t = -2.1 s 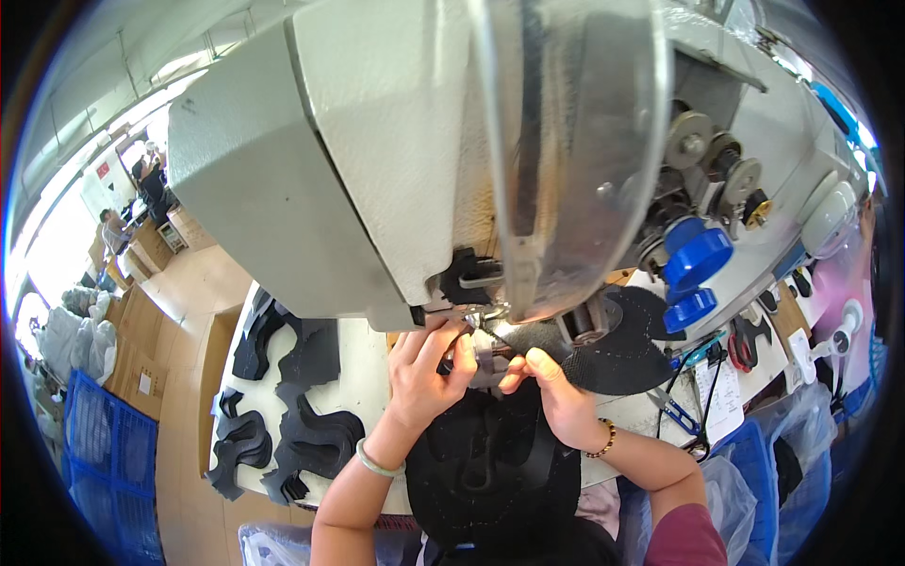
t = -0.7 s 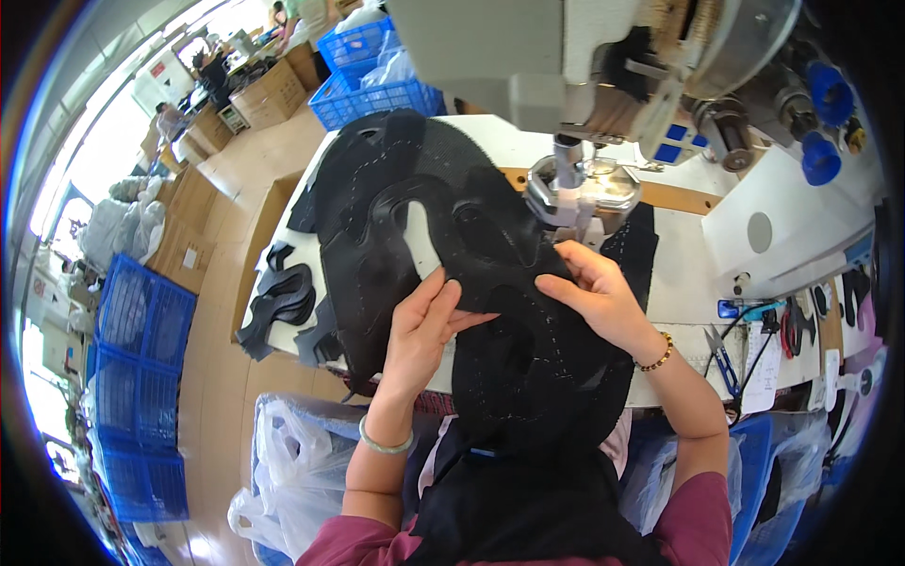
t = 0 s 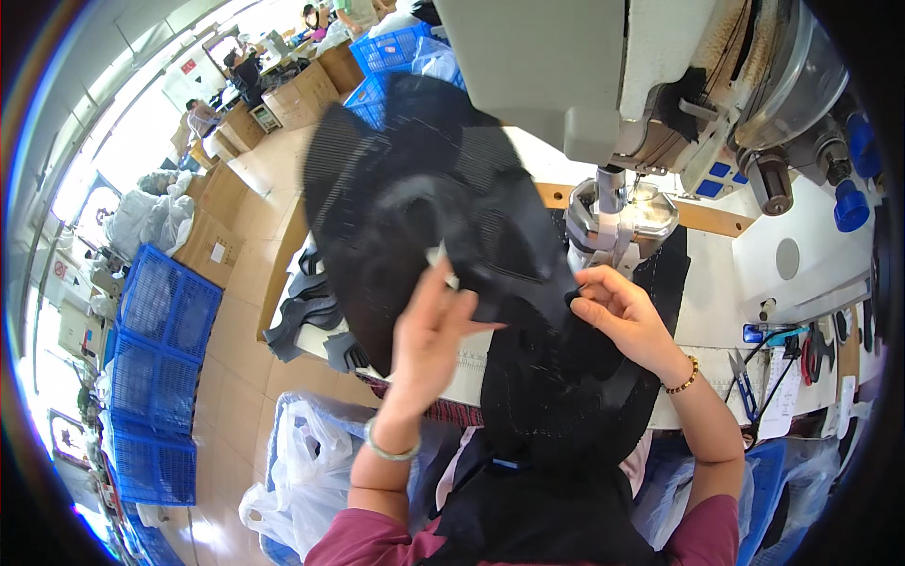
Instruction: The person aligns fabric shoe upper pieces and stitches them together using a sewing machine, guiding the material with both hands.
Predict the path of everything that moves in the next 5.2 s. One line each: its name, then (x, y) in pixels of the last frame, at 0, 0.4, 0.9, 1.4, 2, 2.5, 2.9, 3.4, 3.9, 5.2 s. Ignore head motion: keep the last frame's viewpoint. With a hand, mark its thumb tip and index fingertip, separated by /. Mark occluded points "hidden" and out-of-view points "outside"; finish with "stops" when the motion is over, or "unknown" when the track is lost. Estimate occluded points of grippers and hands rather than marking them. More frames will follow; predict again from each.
black shoe upper with stitched overlay: (424, 219) (326, 99) (423, 175) stops
black mesh shoe upper: (568, 375) (568, 375) (568, 375) (556, 340) (634, 332) (647, 329) (647, 338) (648, 334) (651, 338) (651, 294)
left hand: (459, 290)/(442, 247) (334, 110)/(337, 94) (457, 195)/(432, 200) (485, 342)/(464, 313) (577, 291)/(632, 267) (607, 285)/(634, 260) (596, 277)/(634, 253) (605, 332)/(637, 317) (607, 308)/(639, 295) (625, 284)/(636, 242)
right hand: (579, 310)/(571, 286) (583, 316)/(571, 310) (595, 336)/(605, 307) (575, 304)/(575, 315) (682, 247)/(679, 260) (690, 251)/(689, 226) (695, 254)/(700, 223) (678, 276)/(666, 253) (670, 254)/(668, 233) (671, 245)/(684, 222)

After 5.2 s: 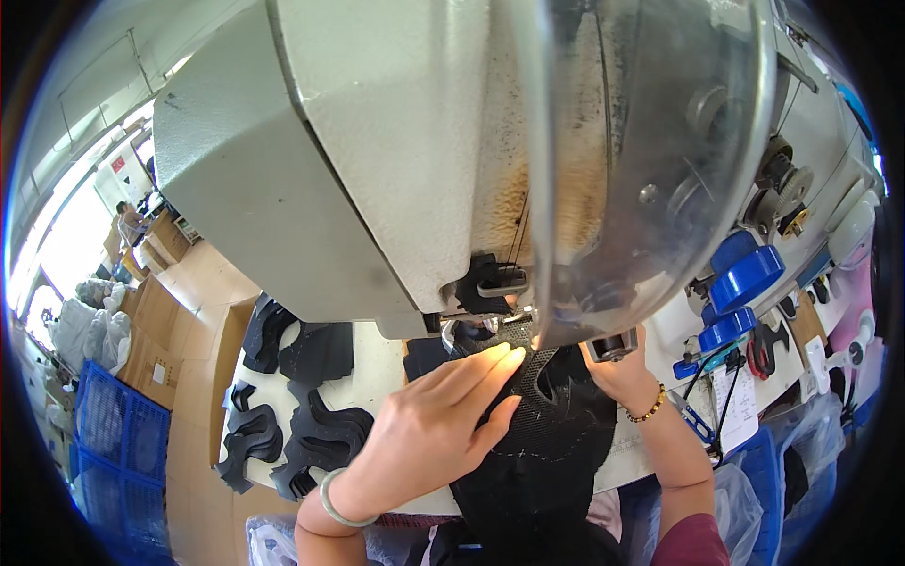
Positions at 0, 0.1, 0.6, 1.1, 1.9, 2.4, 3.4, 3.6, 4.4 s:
black mesh shoe upper: (544, 396) (542, 387) (538, 380) (516, 361) (516, 344) (521, 348) (515, 365) (517, 365) (532, 371)
left hand: (509, 403)/(511, 363) (511, 401)/(509, 366) (513, 405)/(492, 386) (489, 397)/(489, 368) (472, 351)/(468, 328) (469, 349)/(470, 331) (476, 384)/(489, 348) (474, 388)/(491, 343) (479, 391)/(503, 365)
right hand: (564, 334)/(570, 312) (564, 341)/(568, 322) (578, 338)/(570, 321) (585, 351)/(573, 336) (565, 374)/(552, 360) (556, 387)/(552, 358) (558, 368)/(533, 333) (561, 369)/(534, 336) (563, 348)/(537, 335)

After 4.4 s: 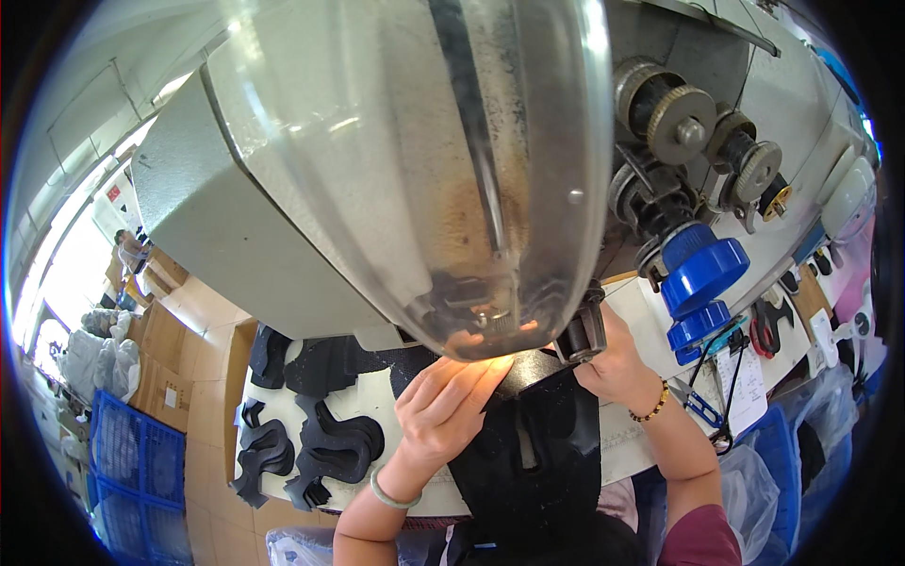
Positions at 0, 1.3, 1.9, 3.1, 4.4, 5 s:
black mesh shoe upper: (526, 368) (543, 368) (536, 385) (516, 410) (527, 376) (509, 407)
left hand: (475, 391)/(497, 364) (484, 372)/(505, 348) (485, 370)/(501, 350) (473, 375)/(499, 361) (455, 362)/(488, 345) (491, 401)/(517, 380)
right hand: (557, 342)/(527, 332) (576, 350)/(577, 329) (543, 360)/(534, 331) (522, 395)/(532, 416) (603, 214)/(611, 204) (609, 506)/(596, 502)

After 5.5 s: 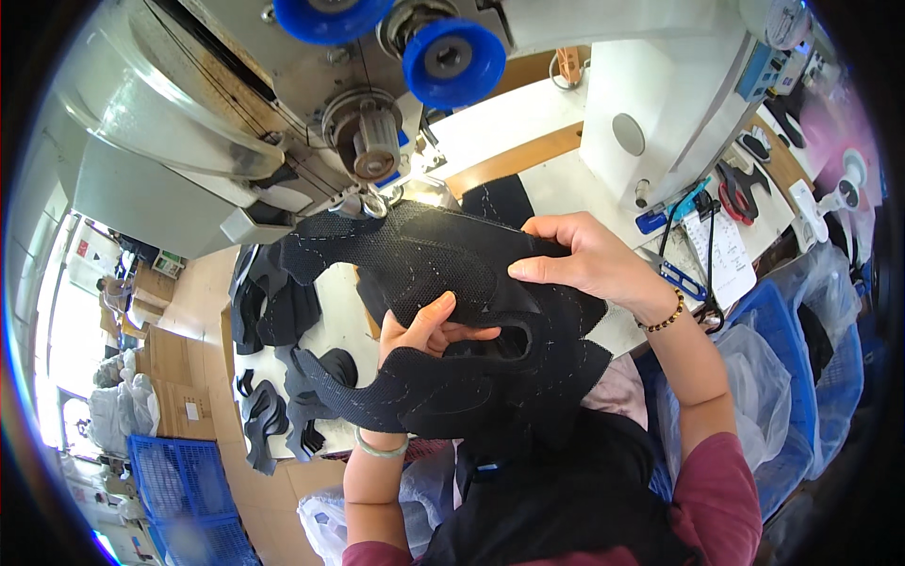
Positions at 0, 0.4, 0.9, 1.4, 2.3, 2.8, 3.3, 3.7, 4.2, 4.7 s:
black mesh shoe upper: (460, 311) (445, 318) (434, 326) (423, 338) (415, 302) (424, 301) (460, 335) (447, 252) stops
black curved overlay piece: hidden hidden hidden (307, 400) (321, 380) (418, 312) (443, 343) (441, 286) (427, 288) (421, 285)
left hand: (443, 294)/(460, 282) (463, 319)/(460, 297) (457, 327)/(455, 303) (459, 338)/(460, 316) (287, 363)/(292, 374) (426, 304)/(429, 335) (424, 339)/(383, 246) (389, 271)/(374, 252) (380, 273)/(366, 270) (379, 264)/(363, 259)
right hand: (513, 270)/(508, 266) (503, 302)/(497, 292) (492, 306)/(484, 299) (483, 318)/(476, 306) (460, 247)/(463, 240) (453, 263)/(443, 250) (463, 296)/(456, 278) (493, 294)/(506, 294) (482, 286)/(498, 273) (479, 285)/(498, 267)

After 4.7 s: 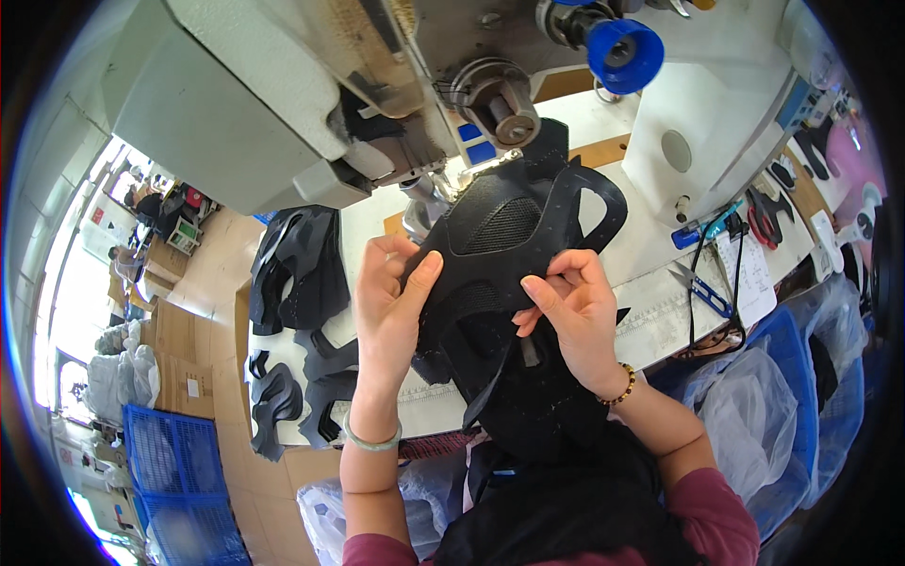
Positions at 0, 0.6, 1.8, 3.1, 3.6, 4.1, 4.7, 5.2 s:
black mesh shoe upper: (498, 248) (493, 240) (501, 245) (500, 254) (553, 268) (512, 274) (527, 278) (516, 267)
black curved overlay piece: (491, 276) (448, 284) (479, 229) (474, 224) (522, 265) (506, 265) (532, 267) (511, 263)
left hand: (431, 254)/(414, 248) (448, 262)/(382, 212) (460, 245)/(448, 236) (429, 253)/(409, 244) (457, 285)/(475, 240) (476, 312)/(465, 285) (560, 322)/(552, 322) (563, 318)/(549, 326)
right hand: (531, 285)/(549, 269) (527, 280)/(521, 273) (543, 243)/(543, 228) (535, 240)/(533, 212) (521, 445)/(493, 388) (576, 281)/(587, 268) (569, 285)/(585, 275) (557, 288)/(542, 272)

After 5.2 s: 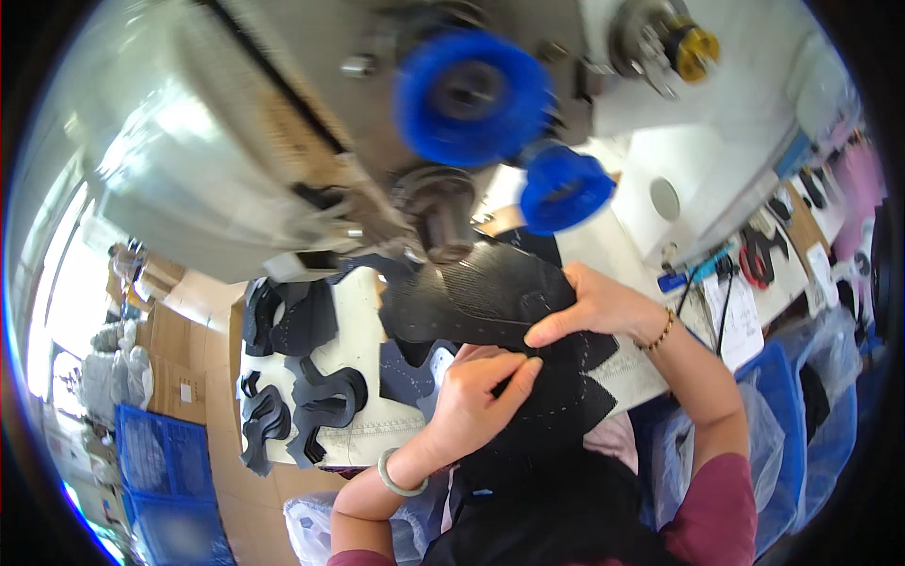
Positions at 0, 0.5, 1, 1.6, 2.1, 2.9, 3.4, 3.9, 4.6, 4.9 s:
black mesh shoe upper: (495, 318) (497, 344) (492, 344) (477, 340) (477, 336) (463, 324) (459, 322) (462, 302) (469, 298) (473, 294)
black curved overlay piece: (481, 330) (480, 336) (475, 333) (466, 313) (458, 310) (428, 318) (420, 319) (415, 316) (369, 309) (364, 309)
left hand: (537, 369)/(524, 375) (422, 321)/(422, 355) (414, 311)/(417, 346) (405, 281)/(409, 314) (403, 279)/(378, 292) (445, 342)/(433, 294) (419, 322)/(426, 294) (410, 311)/(423, 280) (432, 319)/(430, 275) (434, 324)/(426, 275)
right hand: (532, 342)/(521, 323) (542, 351)/(531, 318) (532, 353)/(520, 321) (523, 325)/(521, 301) (502, 317)/(497, 286) (446, 319)/(442, 304) (449, 313)/(444, 308) (445, 326)/(452, 343) (461, 317)/(463, 337) (467, 311)/(465, 326)

